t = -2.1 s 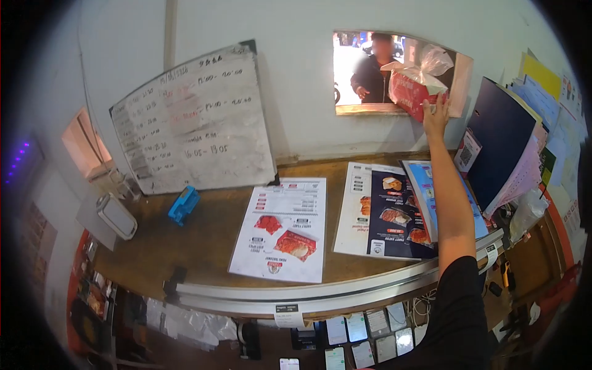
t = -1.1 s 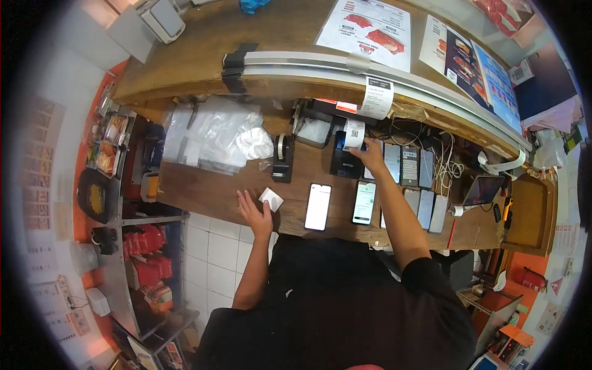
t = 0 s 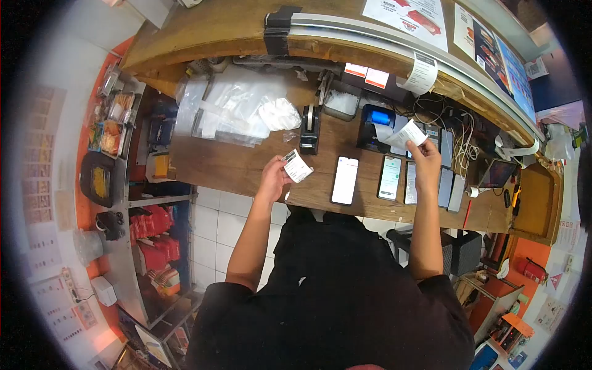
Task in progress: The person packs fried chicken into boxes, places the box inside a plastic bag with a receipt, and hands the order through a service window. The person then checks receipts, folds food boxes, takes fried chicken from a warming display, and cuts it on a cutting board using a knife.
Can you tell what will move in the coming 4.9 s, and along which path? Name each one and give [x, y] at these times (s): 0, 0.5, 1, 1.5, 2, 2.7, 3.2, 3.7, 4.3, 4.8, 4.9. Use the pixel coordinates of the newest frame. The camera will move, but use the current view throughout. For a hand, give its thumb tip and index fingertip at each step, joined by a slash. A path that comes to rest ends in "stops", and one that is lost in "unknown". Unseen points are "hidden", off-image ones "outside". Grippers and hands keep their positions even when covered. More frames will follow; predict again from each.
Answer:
long receipt with QR code: [407, 135] [413, 139] [395, 161] [312, 170] [301, 143] [311, 157] [344, 110] [370, 89] [384, 85] [389, 63] [389, 63]
short printed order ticket: hidden hidden hidden hidden hidden [364, 162] [376, 172] [366, 160] [362, 162] [389, 197] [391, 197]
left hand: [283, 160]/[285, 162] [279, 155]/[274, 150] [346, 151]/[348, 133] [311, 180]/[313, 161] [290, 130]/[270, 117] [324, 148]/[320, 149] [317, 82]/[318, 67] [380, 41]/[382, 33] [380, 55]/[391, 47] [315, 155]/[315, 134] [304, 173]/[302, 153]
right hand: [409, 142]/[411, 136] [412, 146]/[415, 139] [389, 176]/[392, 169] [315, 184]/[321, 182] [328, 168]/[327, 162] [359, 153]/[357, 151] [379, 154]/[380, 154] [369, 142]/[368, 135] [365, 144]/[365, 136] [398, 178]/[396, 171] [398, 179]/[396, 173]

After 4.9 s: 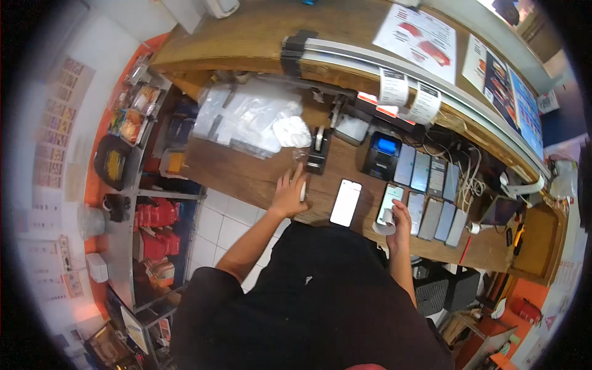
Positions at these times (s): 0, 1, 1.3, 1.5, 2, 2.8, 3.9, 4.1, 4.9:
short printed order ticket: [386, 223] [217, 191] [204, 187] [205, 192] [219, 221] [199, 259] [187, 281] [194, 276] [167, 367]
left hand: [306, 190]/[307, 171] [184, 148]/[187, 150] [171, 117]/[181, 120] [182, 147]/[186, 146] [197, 218]/[204, 212] [203, 260]/[201, 256] [188, 277]/[187, 273] [192, 275]/[190, 270] outside
right hand: [395, 207]/[394, 201] [215, 173]/[217, 170] [203, 171]/[206, 168] [203, 174]/[207, 173] [215, 217]/[213, 208] [355, 121]/[357, 114] [353, 117]/[354, 111] [286, 173]/[284, 169] [174, 355]/[175, 354]

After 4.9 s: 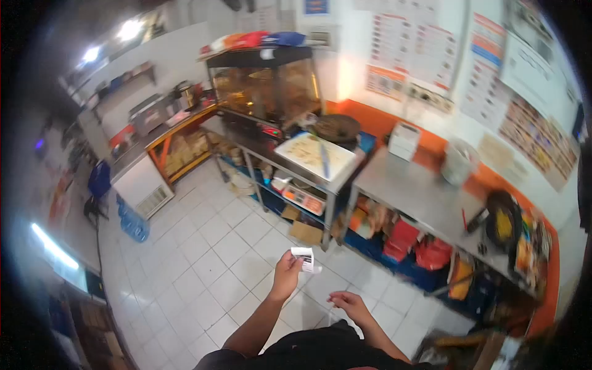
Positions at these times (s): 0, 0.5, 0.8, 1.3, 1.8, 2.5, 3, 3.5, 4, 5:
short printed order ticket: [304, 260] [253, 86] [254, 57] [260, 55] stops
red cardboard food box: hidden hidden hidden hidden [259, 34] [264, 21] [260, 79] [263, 111] [266, 108] [261, 100]
left hand: [302, 258]/[303, 252] [248, 84]/[251, 79] [249, 55]/[252, 48] [255, 51]/[257, 48] [258, 29]/[259, 32] [261, 16]/[260, 18] [264, 89]/[268, 88] [270, 115]/[273, 120] [271, 117]/[275, 121] [248, 110]/[245, 106]
right hand: [335, 299]/[332, 296] [343, 210]/[342, 211] [326, 161]/[326, 162] [293, 155]/[294, 157] [289, 149]/[290, 151] [297, 144]/[297, 145] [291, 105]/[298, 102] [274, 112]/[276, 110] [279, 112]/[281, 111] [277, 114]/[285, 106]

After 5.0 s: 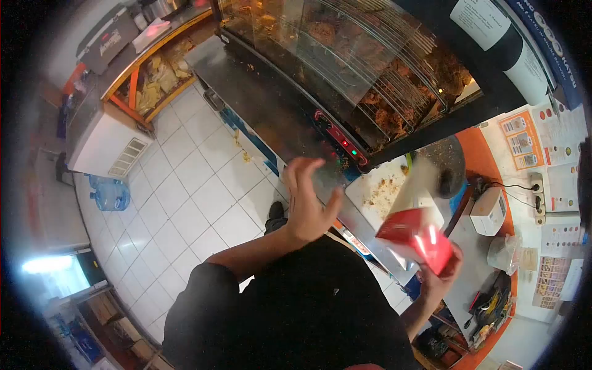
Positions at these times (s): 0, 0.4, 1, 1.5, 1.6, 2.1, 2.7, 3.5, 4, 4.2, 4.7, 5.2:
red cardboard food box: [416, 236] [358, 199] [320, 166] [311, 175] [296, 178] [280, 114] stops
left hand: [349, 194]/[339, 168] [361, 196]/[367, 191] [324, 150]/[327, 147] [313, 152]/[317, 126] [305, 148]/[309, 137] [253, 96]/[242, 94] unknown
right hand: [422, 267]/[446, 244] [363, 245]/[396, 207] [333, 190]/[342, 189] [327, 177]/[336, 168] [337, 175]/[340, 169] [396, 231]/[395, 228] [426, 253]/[426, 250] [425, 271]/[426, 269] [421, 274]/[421, 273] [418, 274]/[418, 272] stops

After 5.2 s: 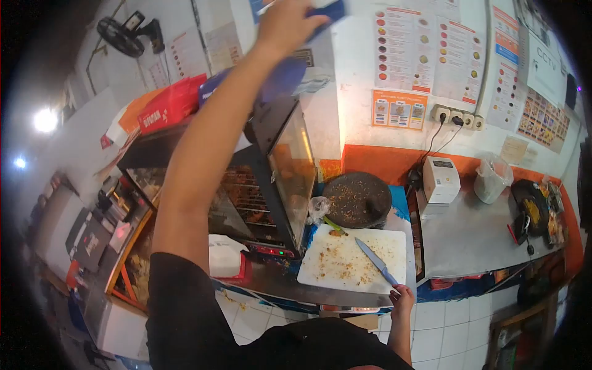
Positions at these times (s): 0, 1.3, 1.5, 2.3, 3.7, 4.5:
blue Mang Katsu food box: [319, 17] [316, 258] [338, 247] [277, 277] [271, 268] [250, 259]
left hand: [328, 24]/[320, 18] [314, 282]/[322, 282] [311, 274]/[320, 265] [275, 269]/[280, 269] [249, 275]/[250, 275] [248, 272]/[243, 272]
right hand: [399, 287]/[399, 286] [347, 268]/[352, 257] [377, 270]/[371, 257] [295, 296]/[297, 273] [308, 264]/[307, 265] [327, 217]/[328, 220]

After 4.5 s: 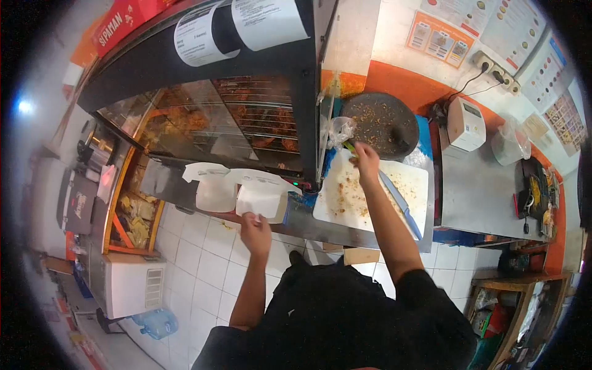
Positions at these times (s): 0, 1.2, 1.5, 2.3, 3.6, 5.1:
left hand: [260, 215]/[254, 216] [347, 227]/[349, 219] [326, 211]/[326, 200] [288, 198]/[321, 183] [249, 102]/[242, 98] unknown
right hand: [356, 146]/[355, 148] [353, 221]/[358, 222] [335, 229]/[336, 224] [308, 256]/[305, 254] [368, 243]/[364, 238] [348, 235]/[343, 234]

